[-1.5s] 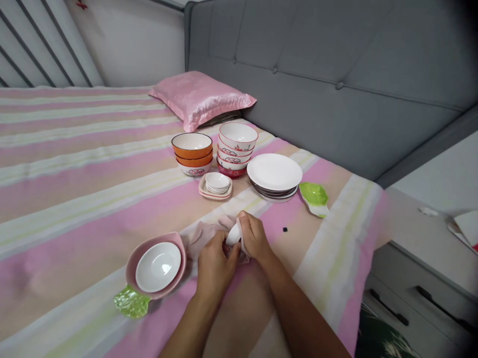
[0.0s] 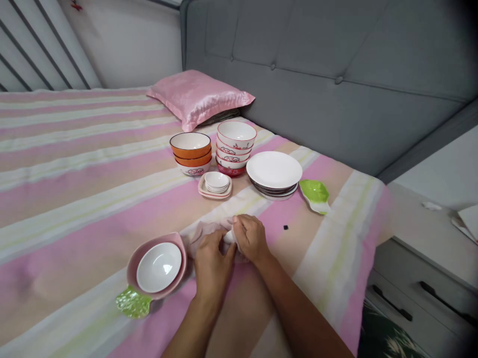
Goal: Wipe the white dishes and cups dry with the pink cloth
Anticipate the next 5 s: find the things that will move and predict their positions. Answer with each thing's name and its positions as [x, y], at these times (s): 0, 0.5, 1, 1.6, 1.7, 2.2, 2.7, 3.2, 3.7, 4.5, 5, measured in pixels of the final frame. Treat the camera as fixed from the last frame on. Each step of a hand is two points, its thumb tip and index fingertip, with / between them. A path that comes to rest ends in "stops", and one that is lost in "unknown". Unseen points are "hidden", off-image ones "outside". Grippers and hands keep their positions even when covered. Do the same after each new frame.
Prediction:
small white dish: [230, 237] [228, 233] [233, 230] [231, 230] [231, 230] [231, 228] [231, 227] [230, 225] [227, 222] [226, 218] [233, 223]
pink cloth: [214, 229] [234, 247] [238, 247] [237, 249] [238, 249] [238, 248] [237, 251] [236, 250] [234, 249] [233, 249] [237, 249]
left hand: [232, 243]/[231, 236] [231, 237]/[226, 233] [231, 237]/[232, 222] [230, 235]/[225, 222] [232, 236]/[226, 224] [236, 234]/[228, 226] [235, 233]/[227, 226] [233, 232]/[224, 227] [228, 231]/[221, 226] [226, 229]/[221, 222] [233, 233]/[220, 217]
right hand: [236, 218]/[234, 232] [240, 211]/[232, 226] [241, 213]/[230, 223] [243, 213]/[235, 219] [244, 212]/[238, 218] [242, 216]/[235, 222] [235, 222]/[231, 218] [235, 220]/[235, 216] [236, 220]/[234, 218] [233, 225]/[234, 223] [237, 226]/[239, 225]

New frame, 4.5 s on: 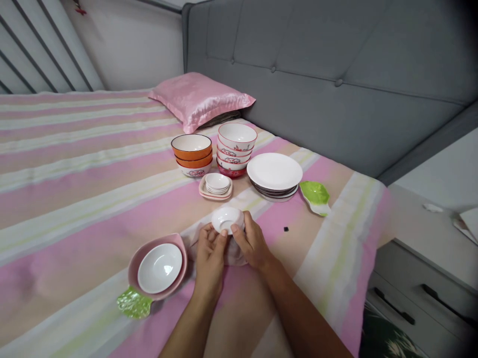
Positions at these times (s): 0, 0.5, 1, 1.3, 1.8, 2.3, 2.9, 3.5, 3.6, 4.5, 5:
small white dish: [227, 220] [234, 224] [229, 229] [227, 230] [227, 228] [225, 225] [225, 221] [225, 218] [225, 218] [231, 224] [230, 222]
right hand: [234, 226]/[235, 224] [238, 228]/[239, 227] [235, 233]/[234, 217] [238, 228]/[225, 214] [232, 234]/[225, 213] [234, 229]/[229, 209] [233, 227]/[231, 213] [232, 228]/[231, 219] [232, 228]/[232, 221] [238, 230]/[237, 224] [238, 228]/[238, 224]

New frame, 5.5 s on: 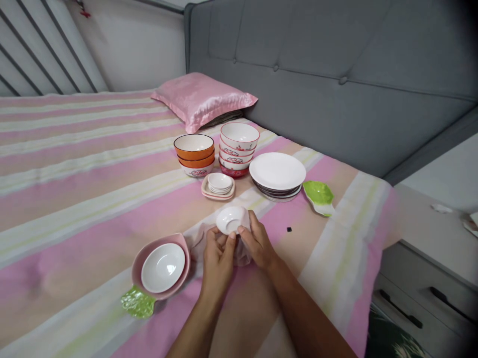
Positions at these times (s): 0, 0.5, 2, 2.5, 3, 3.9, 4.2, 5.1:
small white dish: [232, 220] [232, 226] [231, 218] [236, 220] [233, 222] [222, 222] [221, 221] [236, 224]
pink cloth: [240, 251] [239, 250] [239, 249] [240, 248] [241, 251] [235, 249] [234, 249] [218, 231]
left hand: [236, 233]/[228, 227] [231, 232]/[219, 217] [234, 232]/[229, 227] [238, 234]/[236, 230] [240, 237]/[235, 228] [223, 227]/[221, 218] [225, 228]/[226, 224] [238, 238]/[242, 240]
right hand: [240, 226]/[238, 222] [240, 230]/[239, 226] [239, 226]/[235, 218] [247, 222]/[236, 212] [246, 221]/[237, 208] [241, 223]/[232, 212] [237, 227]/[230, 220] [246, 216]/[242, 212]

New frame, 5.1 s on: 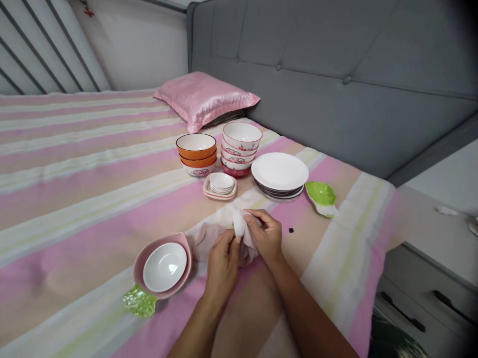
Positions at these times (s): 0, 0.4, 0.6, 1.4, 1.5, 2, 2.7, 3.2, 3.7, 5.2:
small white dish: [238, 224] [236, 223] [234, 223] [235, 224] [237, 225] [233, 222] [238, 224] [233, 222] [228, 220] [253, 227]
pink cloth: [220, 231] [243, 248] [242, 249] [241, 250] [243, 250] [239, 250] [242, 250] [239, 251] [237, 251] [219, 237]
left hand: [240, 238]/[244, 240] [238, 235]/[243, 237] [237, 234]/[241, 237] [236, 233]/[240, 236] [237, 234]/[242, 239] [234, 232]/[238, 230] [238, 234]/[241, 238] [233, 232]/[237, 230] [224, 228]/[228, 223] [250, 243]/[259, 241]
right hand: [248, 216]/[244, 212] [247, 218]/[246, 215] [245, 222]/[243, 220] [248, 219]/[245, 216] [248, 219]/[246, 216] [243, 230]/[243, 228] [250, 218]/[248, 216] [242, 228]/[240, 226] [244, 223]/[244, 221] [259, 209]/[254, 209]

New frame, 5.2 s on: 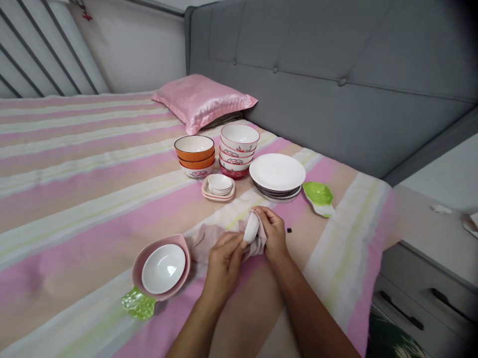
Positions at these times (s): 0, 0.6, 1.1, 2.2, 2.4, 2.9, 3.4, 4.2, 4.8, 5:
small white dish: [251, 228] [234, 221] [225, 224] [225, 223] [229, 225] [231, 234] [234, 240] [233, 239] [234, 232] [234, 231]
pink cloth: [217, 238] [239, 249] [236, 252] [239, 252] [242, 253] [238, 253] [237, 258] [235, 256] [239, 253] [238, 254]
left hand: [247, 243]/[257, 241] [225, 228]/[228, 220] [225, 227]/[224, 216] [234, 235]/[219, 211] [239, 239]/[224, 212] [226, 229]/[230, 218] [225, 228]/[234, 230] [226, 229]/[230, 226] [237, 234]/[236, 219] [236, 234]/[235, 217]
right hand: [256, 210]/[252, 210] [247, 225]/[242, 214] [233, 237]/[230, 227] [234, 233]/[229, 230] [235, 232]/[232, 228] [237, 225]/[235, 219] [239, 226]/[232, 216] [234, 234]/[227, 226] [238, 228]/[238, 221] [237, 231]/[235, 225]

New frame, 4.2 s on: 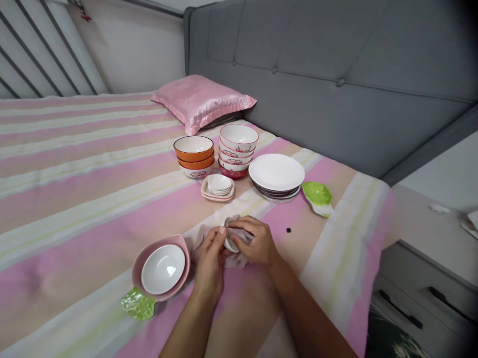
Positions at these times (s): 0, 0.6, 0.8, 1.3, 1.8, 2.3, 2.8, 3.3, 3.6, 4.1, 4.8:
small white dish: [232, 239] [234, 232] [233, 231] [225, 224] [233, 235] [235, 243] [228, 227] [229, 224] [234, 228] [238, 230] [232, 225]
pink cloth: [235, 257] [238, 253] [238, 254] [237, 252] [238, 255] [233, 260] [237, 253] [241, 252] [243, 251] [246, 250] [240, 243]
left hand: [225, 229]/[230, 227] [236, 235]/[236, 219] [235, 234]/[234, 218] [230, 233]/[222, 215] [228, 231]/[232, 221] [226, 229]/[236, 228] [231, 232]/[225, 218] [236, 235]/[226, 214] [241, 237]/[235, 218] [245, 238]/[236, 219] [233, 229]/[227, 215]
right hand: [234, 235]/[227, 226] [238, 229]/[237, 221] [236, 231]/[235, 226] [234, 236]/[229, 232] [241, 225]/[235, 221] [238, 228]/[232, 226] [238, 230]/[234, 225] [236, 236]/[233, 235] [237, 230]/[238, 228] [244, 221]/[248, 221] [251, 213]/[253, 217]

